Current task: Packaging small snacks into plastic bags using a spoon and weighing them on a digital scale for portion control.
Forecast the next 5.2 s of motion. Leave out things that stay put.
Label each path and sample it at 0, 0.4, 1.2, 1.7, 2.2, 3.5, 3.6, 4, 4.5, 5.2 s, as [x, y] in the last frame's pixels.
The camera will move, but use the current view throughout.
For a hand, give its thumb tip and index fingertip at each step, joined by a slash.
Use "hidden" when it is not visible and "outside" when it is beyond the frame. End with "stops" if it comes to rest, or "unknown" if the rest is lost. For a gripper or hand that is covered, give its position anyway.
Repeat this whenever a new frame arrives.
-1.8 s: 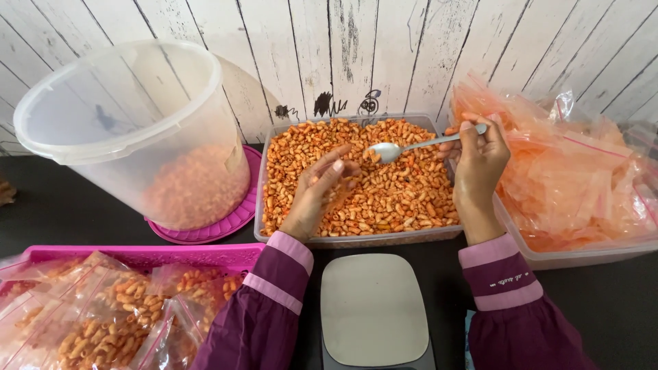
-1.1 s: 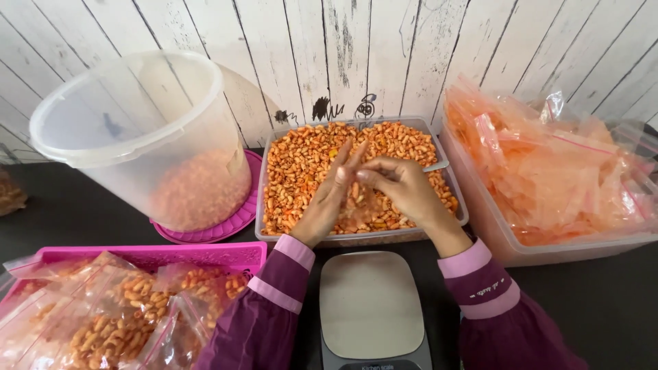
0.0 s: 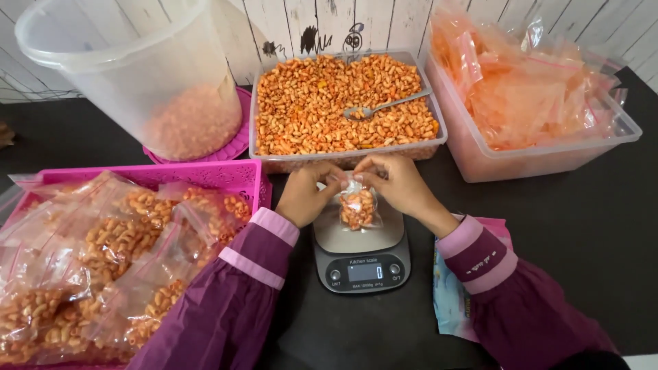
small clear zip bag: [357, 203] [358, 206] [357, 204] [344, 185] [201, 191] hidden hidden hidden hidden hidden
left hand: [346, 184]/[348, 176] [333, 178]/[332, 160] [340, 183]/[335, 174] [336, 171]/[339, 157] [167, 183]/[169, 183] [313, 183]/[313, 143] [345, 165]/[346, 129] [422, 141]/[416, 114] [465, 88]/[462, 58] [478, 96]/[471, 73]
right hand: [355, 175]/[352, 170] [380, 158]/[378, 148] [373, 170]/[366, 163] [342, 169]/[340, 164] [327, 110]/[326, 106] [428, 43]/[428, 47] [484, 25]/[484, 23] [529, 90]/[533, 72] [503, 46]/[505, 42] [524, 63]/[527, 52]

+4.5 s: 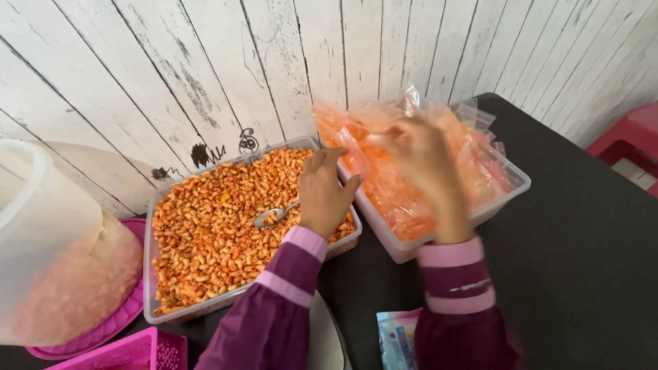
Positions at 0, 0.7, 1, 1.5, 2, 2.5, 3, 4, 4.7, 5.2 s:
small clear zip bag: hidden hidden [420, 166] [409, 171] [427, 158] [445, 122] [303, 181] [207, 218] [218, 235] [223, 234]
left hand: [360, 181]/[347, 153] [375, 184]/[361, 163] [385, 174]/[376, 156] [371, 139]/[378, 119] [402, 168]/[412, 163] [395, 188]/[399, 184] [313, 186]/[302, 160] [233, 227]/[232, 225] [223, 233]/[224, 240] [238, 237]/[227, 228]
right hand: [375, 145]/[377, 137] [405, 144]/[405, 133] [438, 157]/[441, 148] [423, 141]/[420, 131] [425, 129]/[422, 121] [488, 99]/[490, 93] [325, 150]/[327, 143] [226, 243]/[229, 238] [232, 250]/[224, 251] [240, 237]/[225, 228]

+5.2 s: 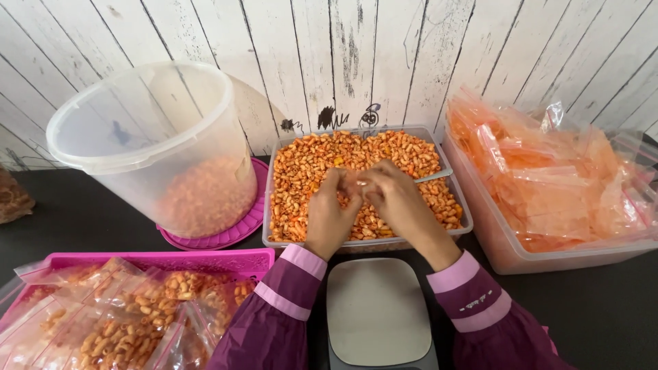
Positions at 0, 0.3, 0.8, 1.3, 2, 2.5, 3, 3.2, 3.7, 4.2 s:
metal spoon: [422, 179] [422, 179] [404, 183] [399, 181] [394, 180] [390, 170] [391, 154] [412, 159] [408, 170] [393, 163]
small clear zip bag: [352, 187] [361, 188] [344, 185] [340, 188] [331, 187] [340, 189] [334, 183] [321, 176] [329, 181] [335, 186]
left hand: [362, 194]/[356, 183] [372, 209]/[358, 155] [354, 185]/[345, 165] [349, 192]/[340, 175] [332, 195]/[325, 179] [357, 198]/[340, 180] [353, 187]/[338, 172] [336, 180]/[318, 164] [342, 189]/[325, 171] [348, 195]/[332, 175]
right hand: [365, 195]/[356, 183] [369, 198]/[356, 175] [422, 171]/[418, 167] [413, 189]/[410, 173] [418, 161]/[418, 153] [413, 151]/[413, 141] [416, 140]/[409, 130] [430, 142]/[426, 138] [438, 152]/[436, 146] [421, 142]/[421, 136]

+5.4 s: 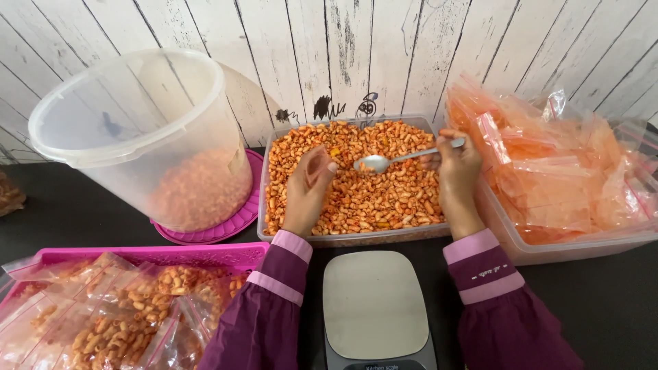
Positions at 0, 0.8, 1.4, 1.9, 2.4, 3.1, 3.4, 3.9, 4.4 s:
metal spoon: [407, 156] [395, 174] [398, 179] stops
small clear zip bag: [321, 175] [333, 196] [335, 192] [363, 182] [375, 301] [372, 316] [372, 316] [373, 315] [348, 281]
left hand: [335, 163]/[326, 149] [323, 163]/[334, 148] [320, 150]/[343, 141] [377, 208]/[367, 189] [369, 278]/[367, 267] [345, 276]/[334, 239] [345, 278]/[336, 241] [350, 286]/[346, 252] [345, 273]/[350, 267]
right hand: [444, 140]/[446, 133] [431, 146]/[433, 139] [341, 202]/[338, 183] [380, 192]/[376, 177] [385, 273]/[381, 260] [423, 254]/[424, 235] [415, 257]/[414, 238] [384, 269]/[379, 253] [346, 267]/[344, 260]

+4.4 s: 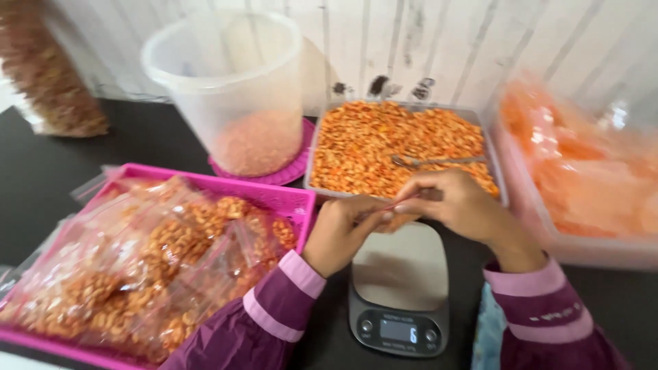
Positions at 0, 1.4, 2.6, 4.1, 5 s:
small clear zip bag: [396, 216] [266, 217] stops
small clear zip bag: hidden hidden [579, 189] [470, 168] [433, 141]
left hand: [391, 214]/[395, 211] [439, 171]/[441, 128] [472, 178]/[478, 156] [455, 155]/[458, 163] [422, 154]/[419, 152]
right hand: [392, 210]/[390, 205] [558, 114]/[558, 102] [580, 191]/[592, 178] [613, 139]/[636, 120] [456, 138]/[464, 121]

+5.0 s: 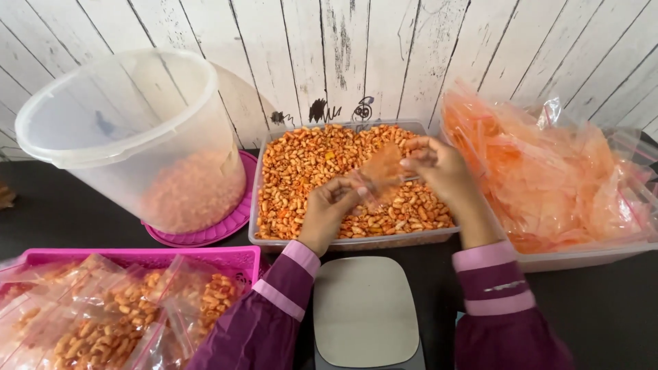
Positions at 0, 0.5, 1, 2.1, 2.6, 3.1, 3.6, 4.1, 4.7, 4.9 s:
metal spoon: [426, 176] [426, 176] [426, 176] [426, 176] [391, 182] [388, 181] [414, 158] [410, 178] [393, 164] [376, 165]
small clear zip bag: [378, 173] [345, 183] [351, 186] [368, 195] [336, 185] [333, 185] [334, 190] stops
left hand: [368, 190]/[366, 187] [353, 180]/[349, 186] [351, 180]/[351, 191] [368, 204]/[366, 168] [348, 183]/[338, 177] [340, 186]/[335, 181] [337, 186]/[332, 184] [341, 198]/[333, 188] [343, 198]/[331, 190] [352, 201]/[333, 186]
right hand: [401, 166]/[407, 145] [345, 197]/[345, 186] [364, 176]/[366, 171] [364, 203]/[361, 194] [416, 180]/[409, 176] [418, 186]/[409, 176] [421, 136]/[422, 133] [423, 156]/[422, 152] [421, 140]/[427, 135] [395, 146]/[398, 140]

